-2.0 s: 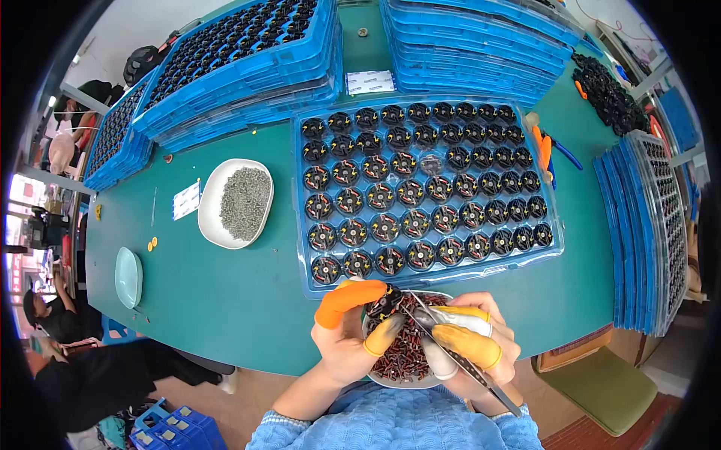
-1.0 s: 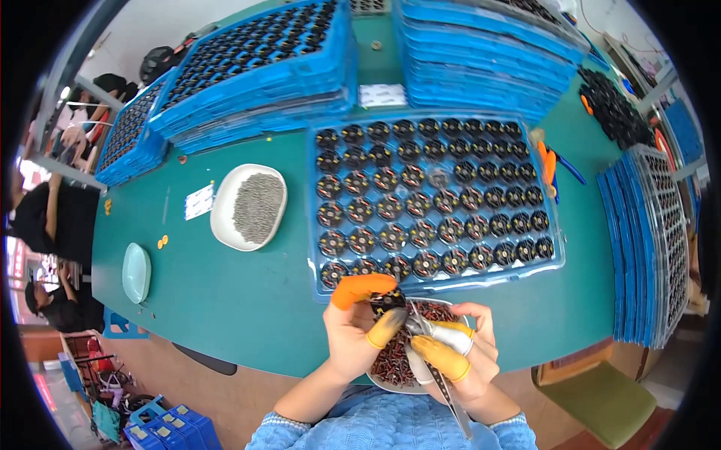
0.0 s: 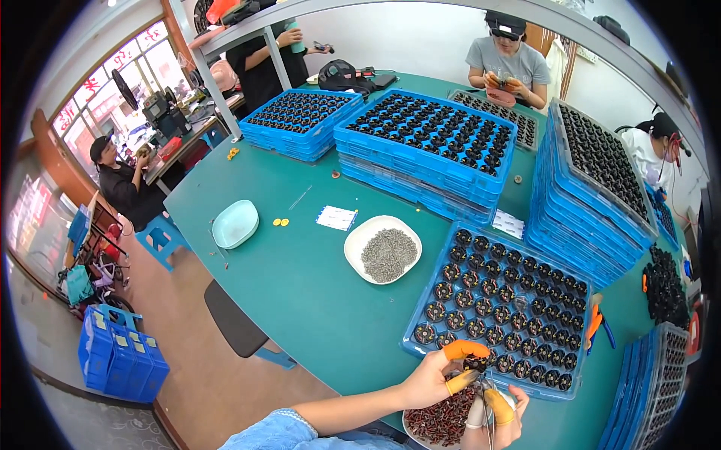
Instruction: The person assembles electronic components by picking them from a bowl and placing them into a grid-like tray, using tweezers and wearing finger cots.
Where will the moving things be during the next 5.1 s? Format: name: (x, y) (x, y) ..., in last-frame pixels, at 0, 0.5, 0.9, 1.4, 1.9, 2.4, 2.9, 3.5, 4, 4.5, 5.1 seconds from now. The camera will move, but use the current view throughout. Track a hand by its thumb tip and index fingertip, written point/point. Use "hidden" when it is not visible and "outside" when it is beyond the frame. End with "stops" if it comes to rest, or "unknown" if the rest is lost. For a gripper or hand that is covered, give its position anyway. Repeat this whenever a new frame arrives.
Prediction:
metal tweezers: (488, 414) (494, 421) (468, 422) (456, 416) (495, 424) (520, 427) (529, 424) stops
round black motor end cap: (477, 363) (481, 367) (464, 358) (453, 355) (460, 358) (467, 372) (471, 378) (470, 378) (469, 377) (470, 377) (471, 388)
left hand: (473, 376)/(483, 352) (477, 380)/(488, 357) (460, 373)/(464, 347) (456, 368)/(453, 336) (461, 371)/(461, 340) (465, 387)/(472, 355) (465, 393)/(479, 364) (465, 394)/(480, 363) (466, 392)/(479, 363) (467, 392)/(480, 364) (466, 406)/(480, 377)
right hand: (482, 395)/(491, 389) (493, 396)/(499, 392) (467, 399)/(476, 393) (465, 402)/(472, 390) (489, 425)/(505, 416) (531, 443)/(540, 438) (477, 403)/(484, 391) (478, 392)/(488, 385) (475, 393)/(490, 388) (476, 393)/(487, 385) (481, 401)/(491, 391)

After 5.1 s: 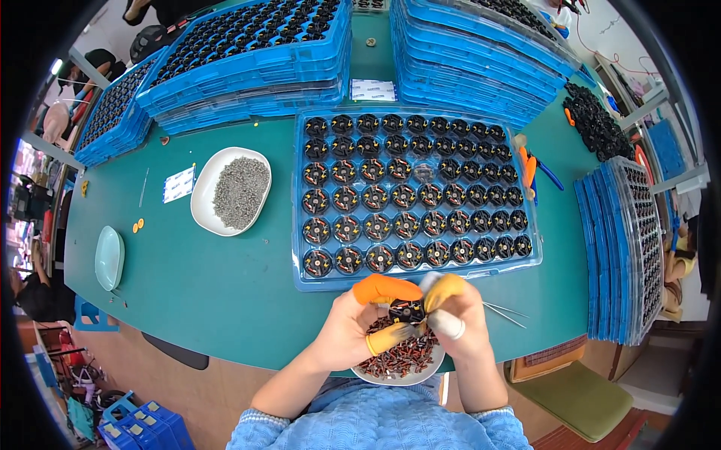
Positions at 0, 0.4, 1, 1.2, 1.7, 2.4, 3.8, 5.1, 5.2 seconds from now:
round black motor end cap: (407, 310) (403, 303) (407, 304) (406, 307) (410, 311) (379, 215) hidden (424, 172) (424, 172)
round black motor end cap: (449, 169) (449, 169) (449, 169) (449, 169) (449, 169) (449, 169) hidden (381, 311) (390, 319)
left hand: (412, 336)/(411, 292) (408, 325)/(411, 283) (407, 325)/(412, 285) (409, 332)/(413, 288) (410, 333)/(416, 288) (385, 240)/(383, 200) (446, 170)/(434, 144) (372, 333)/(382, 283) (379, 339)/(391, 291)
right hand: (428, 323)/(434, 304) (425, 333)/(442, 310) (417, 320)/(431, 308) (421, 322)/(432, 313) (423, 336)/(426, 321) (397, 351)/(398, 333) (398, 344)/(396, 330) (428, 346)/(435, 322) (429, 344)/(436, 321)

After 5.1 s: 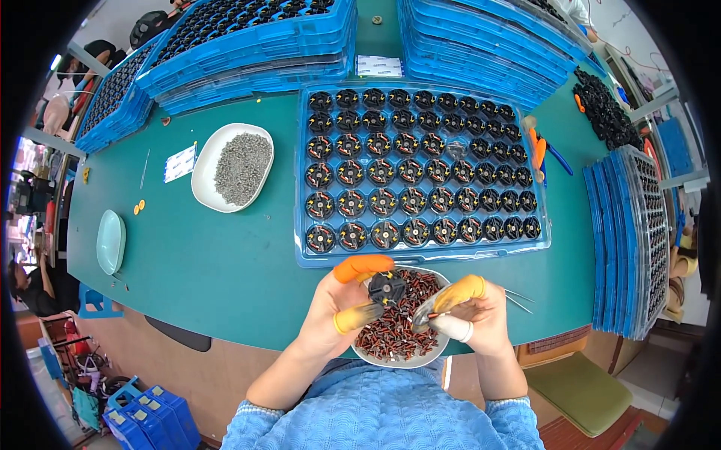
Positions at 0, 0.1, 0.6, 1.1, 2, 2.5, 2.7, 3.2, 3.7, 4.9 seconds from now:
round black motor end cap: (386, 289) (395, 298) (409, 311) (403, 309) (407, 316) (422, 316) (424, 315) (412, 304) (405, 300) (426, 301)
left hand: (376, 312)/(388, 260) (384, 319)/(397, 268) (401, 331)/(418, 286) (410, 337)/(417, 285) (418, 338)/(424, 299) (417, 337)/(423, 295) (417, 338)/(422, 299) (412, 332)/(419, 284) (410, 322)/(413, 279) (424, 327)/(431, 282)
right hand: (434, 327)/(442, 303) (436, 325)/(443, 301) (423, 336)/(426, 316) (425, 330)/(424, 317) (426, 332)/(439, 291) (434, 334)/(459, 283) (429, 333)/(453, 285) (418, 331)/(433, 311) (415, 325)/(426, 313) (435, 321)/(464, 300)

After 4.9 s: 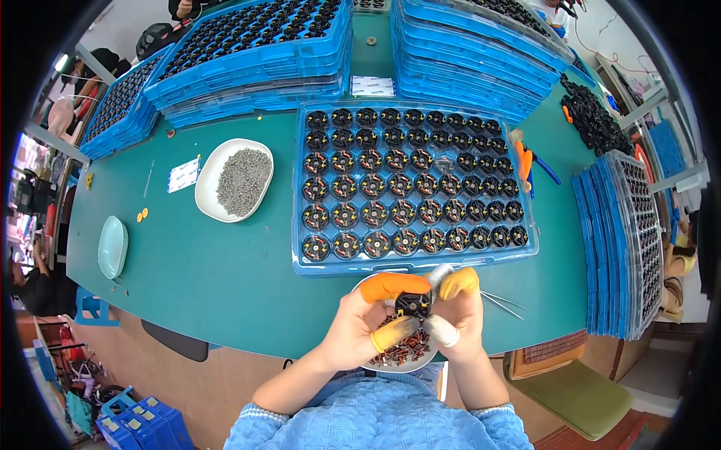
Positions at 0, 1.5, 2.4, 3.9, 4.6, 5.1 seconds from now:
round black motor end cap: (413, 304) (414, 313) (399, 306) (369, 294) (367, 293) (377, 296)
left hand: (412, 328)/(417, 285) (415, 334)/(422, 291) (398, 331)/(400, 287) (377, 319)/(367, 254) (348, 301)/(364, 267) (358, 307)/(375, 273)
right hand: (423, 323)/(450, 302) (439, 326)/(440, 319) (429, 331)/(432, 316) (397, 331)/(391, 322) (418, 330)/(416, 318) (425, 313)/(427, 296)

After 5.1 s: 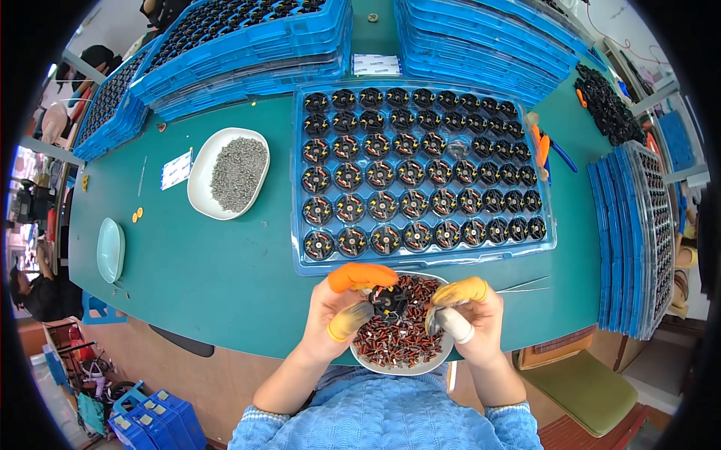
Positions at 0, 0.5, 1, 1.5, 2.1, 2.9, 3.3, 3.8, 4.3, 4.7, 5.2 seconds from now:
metal tweezers: (519, 287) (519, 287) (519, 287) (519, 287) (519, 287) (519, 287) (519, 287) (519, 287) (514, 294) (450, 334) (451, 327)
round black motor end cap: (389, 301) (390, 302) (413, 320) (415, 326) (405, 317) (408, 333) (412, 325) (385, 316) (404, 301) (422, 321) (416, 318)
left hand: (368, 315)/(386, 275) (397, 337)/(395, 277) (409, 350)/(416, 293) (409, 356)/(417, 299) (415, 341)/(413, 299) (406, 357)/(401, 313) (403, 349)/(402, 306) (380, 340)/(389, 285) (402, 331)/(408, 272) (413, 344)/(425, 300) (412, 337)/(418, 295)
right hand: (440, 316)/(442, 298) (417, 333)/(429, 313) (435, 344)/(440, 329) (426, 347)/(427, 332) (422, 328)/(432, 320) (419, 349)/(440, 316) (416, 342)/(438, 309) (483, 311)/(491, 288) (525, 305)/(535, 292) (448, 340)/(446, 329) (454, 325)/(454, 317)

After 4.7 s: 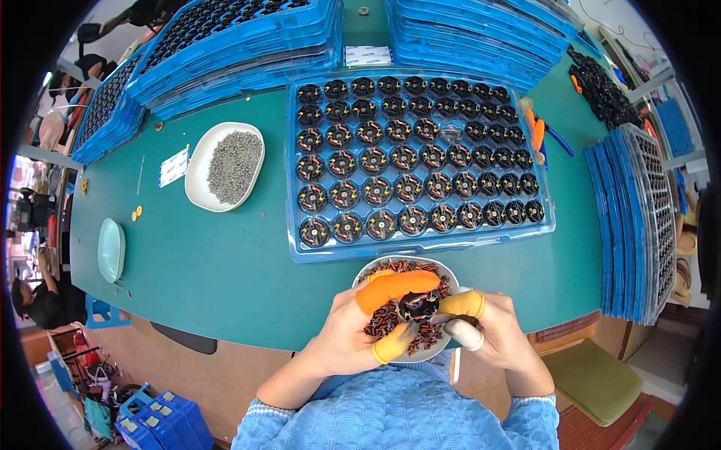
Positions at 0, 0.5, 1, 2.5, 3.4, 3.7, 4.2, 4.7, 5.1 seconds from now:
metal tweezers: (448, 318) (450, 312) (524, 277) stops
round black motor end cap: (419, 305) (413, 302) (402, 289) (410, 281) (415, 290) (376, 223) (432, 122) hidden hidden
left hand: (411, 329)/(422, 283) (410, 323)/(414, 278) (400, 316)/(404, 263) (416, 305)/(415, 257) (415, 321)/(424, 263) (388, 246)/(393, 198) (450, 139)/(439, 109) (443, 117)/(429, 93) (443, 118)/(423, 97)
right hand: (447, 325)/(444, 314) (453, 310)/(453, 302) (427, 321)/(450, 298) (429, 301)/(440, 290) (430, 306)/(430, 302) (405, 318)/(405, 298) (394, 326)/(390, 314) (403, 324)/(401, 308) (396, 321)/(390, 310)

